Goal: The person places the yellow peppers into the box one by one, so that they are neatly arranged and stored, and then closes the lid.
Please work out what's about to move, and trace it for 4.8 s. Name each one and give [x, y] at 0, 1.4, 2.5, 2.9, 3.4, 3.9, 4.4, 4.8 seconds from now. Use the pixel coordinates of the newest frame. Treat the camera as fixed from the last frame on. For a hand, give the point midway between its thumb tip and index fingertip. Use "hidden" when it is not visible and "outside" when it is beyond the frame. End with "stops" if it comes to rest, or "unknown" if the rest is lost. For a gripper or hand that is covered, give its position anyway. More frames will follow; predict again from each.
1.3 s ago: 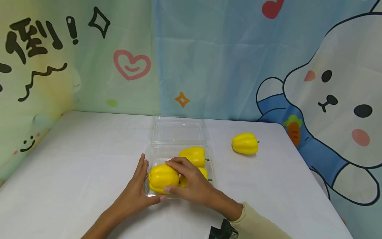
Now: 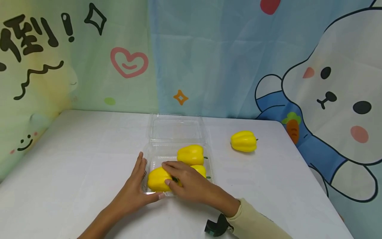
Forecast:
right hand: [169, 170] [170, 169] [191, 147] [200, 140] [210, 133] [221, 128] [237, 122] [244, 123]

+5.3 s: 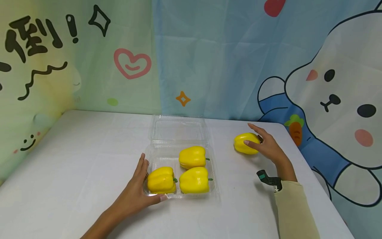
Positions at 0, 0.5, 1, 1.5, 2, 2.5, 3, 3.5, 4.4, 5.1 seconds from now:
yellow bell pepper: [247, 143] [248, 144] [246, 144] [245, 144] [238, 143] [234, 139] [223, 136] [208, 139] [180, 142] [163, 152]
right hand: [249, 132] [250, 137] [248, 137] [248, 136] [240, 135] [237, 132] [227, 130] [213, 132] [185, 137] [166, 146]

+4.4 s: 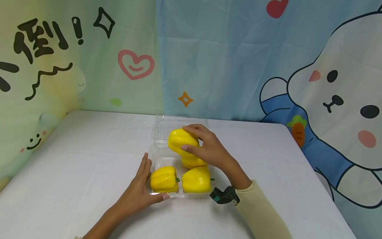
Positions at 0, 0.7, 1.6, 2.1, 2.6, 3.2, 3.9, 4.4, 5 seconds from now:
yellow bell pepper: [183, 142] [166, 151] [168, 154] [168, 157] stops
right hand: [188, 137] [169, 145] [171, 150] [172, 148] [175, 150] [176, 150] [178, 151] [189, 137] [206, 126]

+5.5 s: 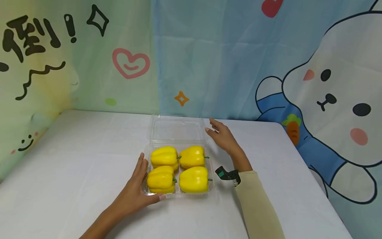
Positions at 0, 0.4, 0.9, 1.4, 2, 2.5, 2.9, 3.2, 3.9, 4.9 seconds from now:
right hand: [212, 124] [213, 129] [211, 131] [211, 131] [212, 126] [212, 123] [213, 120] [215, 116] [218, 111] [222, 108]

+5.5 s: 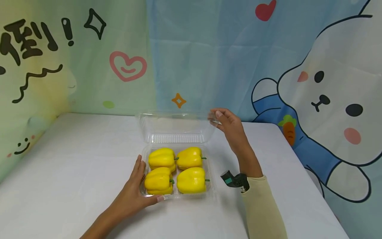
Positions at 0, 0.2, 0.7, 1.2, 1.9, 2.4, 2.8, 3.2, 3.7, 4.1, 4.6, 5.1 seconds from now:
clear plastic clamshell box: [176, 158] [176, 158] [176, 159] [175, 161] [175, 166] stops
right hand: [218, 112] [217, 113] [214, 118] [216, 125] [215, 138] [217, 151] [217, 160] [217, 167] stops

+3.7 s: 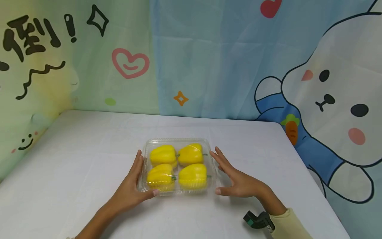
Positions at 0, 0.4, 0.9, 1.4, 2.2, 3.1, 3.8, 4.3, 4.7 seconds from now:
left hand: [157, 169] [157, 171] [157, 171] [150, 173] [151, 187] stops

